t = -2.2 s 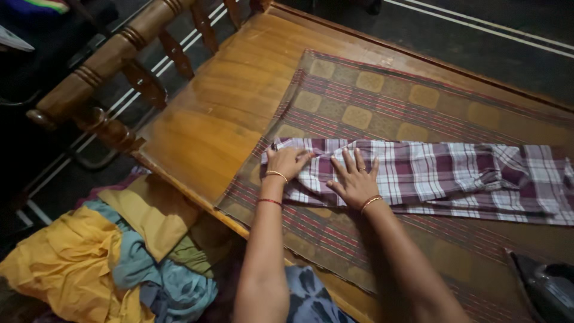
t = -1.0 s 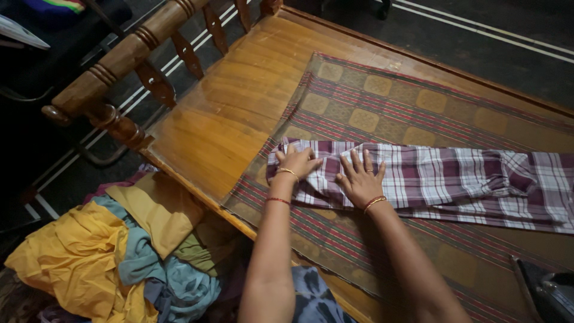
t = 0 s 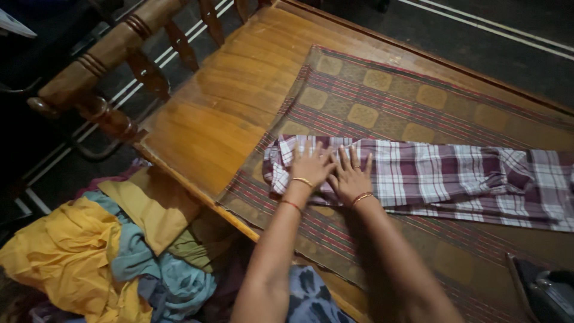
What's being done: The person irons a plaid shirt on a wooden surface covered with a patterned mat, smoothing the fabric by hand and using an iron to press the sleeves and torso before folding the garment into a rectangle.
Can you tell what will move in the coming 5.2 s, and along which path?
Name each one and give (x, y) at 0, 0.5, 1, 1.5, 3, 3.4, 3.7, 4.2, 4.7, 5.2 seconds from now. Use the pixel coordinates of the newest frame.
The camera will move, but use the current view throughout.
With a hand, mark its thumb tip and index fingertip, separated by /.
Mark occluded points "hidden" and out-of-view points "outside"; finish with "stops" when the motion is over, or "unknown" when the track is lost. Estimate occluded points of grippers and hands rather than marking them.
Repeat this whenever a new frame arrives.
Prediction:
black and steel electric iron with white cord: (547, 293) (547, 293) (547, 293) (547, 293) (547, 293) (547, 293) (547, 293) (522, 295) (382, 220) (334, 185)
left hand: (333, 165)/(329, 147) (324, 167)/(317, 145) (322, 165)/(314, 144) (320, 163)/(312, 144) (400, 191)/(390, 156) (397, 187)/(388, 159) (397, 211)/(387, 181) (366, 226)/(350, 204) (313, 180)/(308, 159) (308, 184)/(301, 163)
right hand: (329, 176)/(332, 153) (392, 160)/(408, 145) (456, 166)/(473, 155) (462, 163)/(490, 157) (520, 157)/(541, 158) (512, 193)/(542, 196) (528, 261)/(561, 263) (505, 261)/(525, 254) (386, 193)/(403, 192) (334, 160)/(348, 154)

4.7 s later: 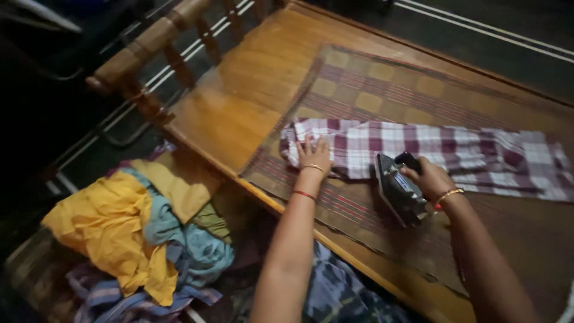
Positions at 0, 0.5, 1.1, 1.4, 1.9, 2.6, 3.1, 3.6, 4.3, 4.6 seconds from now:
black and steel electric iron with white cord: (404, 187) (355, 159) (348, 139) (345, 133) (351, 146) (333, 144) (323, 136) (322, 139) (334, 144) (335, 146)
left hand: (332, 162)/(327, 142) (326, 165)/(320, 145) (320, 160)/(317, 144) (320, 159)/(315, 144) (314, 151)/(311, 138) (306, 148)/(302, 132) (304, 148)/(302, 134) (312, 150)/(303, 136) stops
right hand: (403, 171)/(417, 172) (353, 142)/(365, 138) (344, 121)/(356, 120) (341, 114)/(352, 110) (348, 128)/(362, 124) (329, 129)/(340, 123) (324, 116)/(336, 110) (336, 119)/(339, 118) (349, 127)/(352, 122) (351, 134)/(351, 130)

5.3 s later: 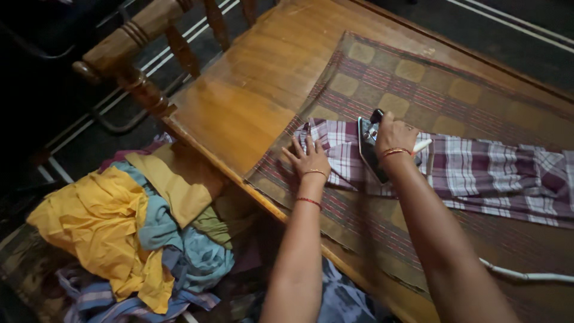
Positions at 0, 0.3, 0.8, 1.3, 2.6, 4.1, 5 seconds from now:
black and steel electric iron with white cord: (375, 148) (404, 161) (418, 165) (408, 142) (465, 174) (496, 179) (493, 145)
left hand: (321, 153)/(316, 139) (324, 153)/(319, 138) (382, 172)/(382, 149) (382, 168)/(376, 145) (396, 167)/(386, 146) (431, 167)/(426, 146) (432, 166)/(426, 144)
right hand: (387, 127)/(389, 123) (423, 142)/(427, 136) (440, 146)/(442, 144) (422, 120)/(425, 118) (470, 154)/(488, 154) (528, 163)/(538, 162) (521, 120)/(523, 121)

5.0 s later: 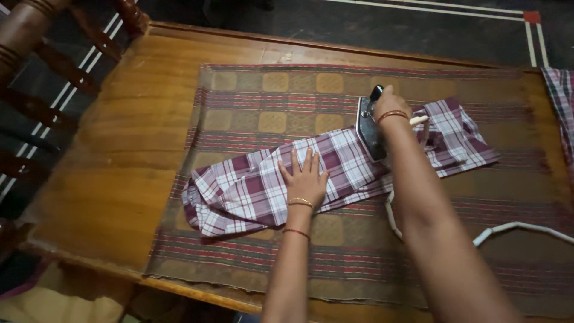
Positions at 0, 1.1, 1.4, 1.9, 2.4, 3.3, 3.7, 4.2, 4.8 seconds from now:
black and steel electric iron with white cord: (374, 126) (384, 164) (386, 171) (375, 176) (370, 169) (368, 136) (386, 156) (413, 164) (423, 127)
left hand: (327, 172)/(314, 152) (322, 169)/(310, 152) (320, 167)/(310, 151) (319, 164)/(308, 149) (321, 169)/(307, 150) (327, 173)/(310, 153) (325, 174)/(310, 154) (357, 175)/(348, 154) (357, 172)/(347, 148)
right hand: (385, 96)/(388, 96) (395, 144)/(398, 134) (383, 159)/(383, 139) (364, 167)/(365, 148) (360, 152)/(367, 137) (381, 110)/(385, 108) (402, 126)/(408, 124) (422, 141)/(436, 142) (432, 108)/(442, 100)

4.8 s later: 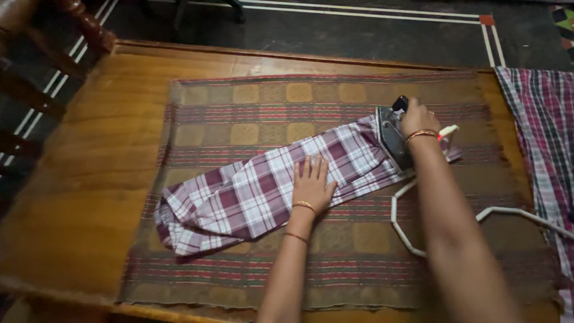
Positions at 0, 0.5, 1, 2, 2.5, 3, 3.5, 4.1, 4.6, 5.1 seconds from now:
maroon and white plaid shirt: (309, 175) (309, 175) (309, 175) (309, 175) (309, 175) (309, 175) (309, 175) (309, 175) (309, 175) (329, 176)
black and steel electric iron with white cord: (396, 135) (407, 133) (435, 147) (475, 199) (483, 212) stops
left hand: (336, 182)/(324, 159) (382, 166)/(368, 139) (381, 168)/(371, 145) (459, 218)/(449, 191) outside/(573, 288) outside/(546, 293) outside/(527, 308) (401, 234)/(393, 220) (329, 197)/(311, 173) (295, 191)/(284, 177)
right hand: (404, 115)/(412, 106) (425, 111)/(430, 97) (455, 124)/(463, 112) (503, 185)/(517, 176) (552, 296)/outside (536, 296)/outside (573, 311)/outside (419, 224)/(420, 209) (398, 147)/(416, 135) (388, 139)/(398, 137)

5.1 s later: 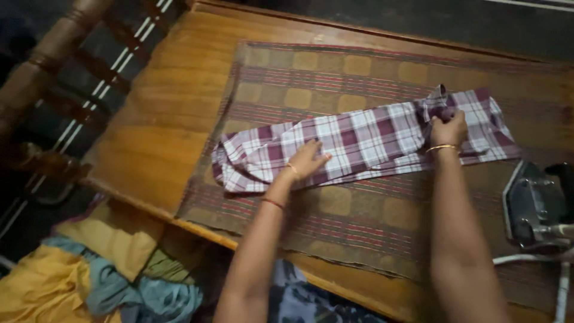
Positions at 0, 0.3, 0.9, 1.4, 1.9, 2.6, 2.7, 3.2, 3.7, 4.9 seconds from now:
maroon and white plaid shirt: (363, 144) (345, 151) (349, 151) (350, 149) (350, 149) (346, 142) stops
left hand: (329, 157)/(321, 143) (255, 132)/(267, 139) (234, 149)/(230, 145) (222, 156)/(209, 145) (228, 162)/(224, 151) (308, 162)/(302, 138) (309, 161)/(301, 139) (317, 162)/(310, 138) (337, 146)/(325, 126) (352, 134)/(333, 116)
right hand: (432, 119)/(444, 117) (324, 130)/(324, 106) (297, 177)/(297, 165) (326, 179)/(336, 155) (330, 177)/(326, 162) (316, 142)/(321, 118) (316, 144)/(322, 119) (331, 177)/(336, 144) (367, 160)/(374, 139) (466, 109)/(483, 109)

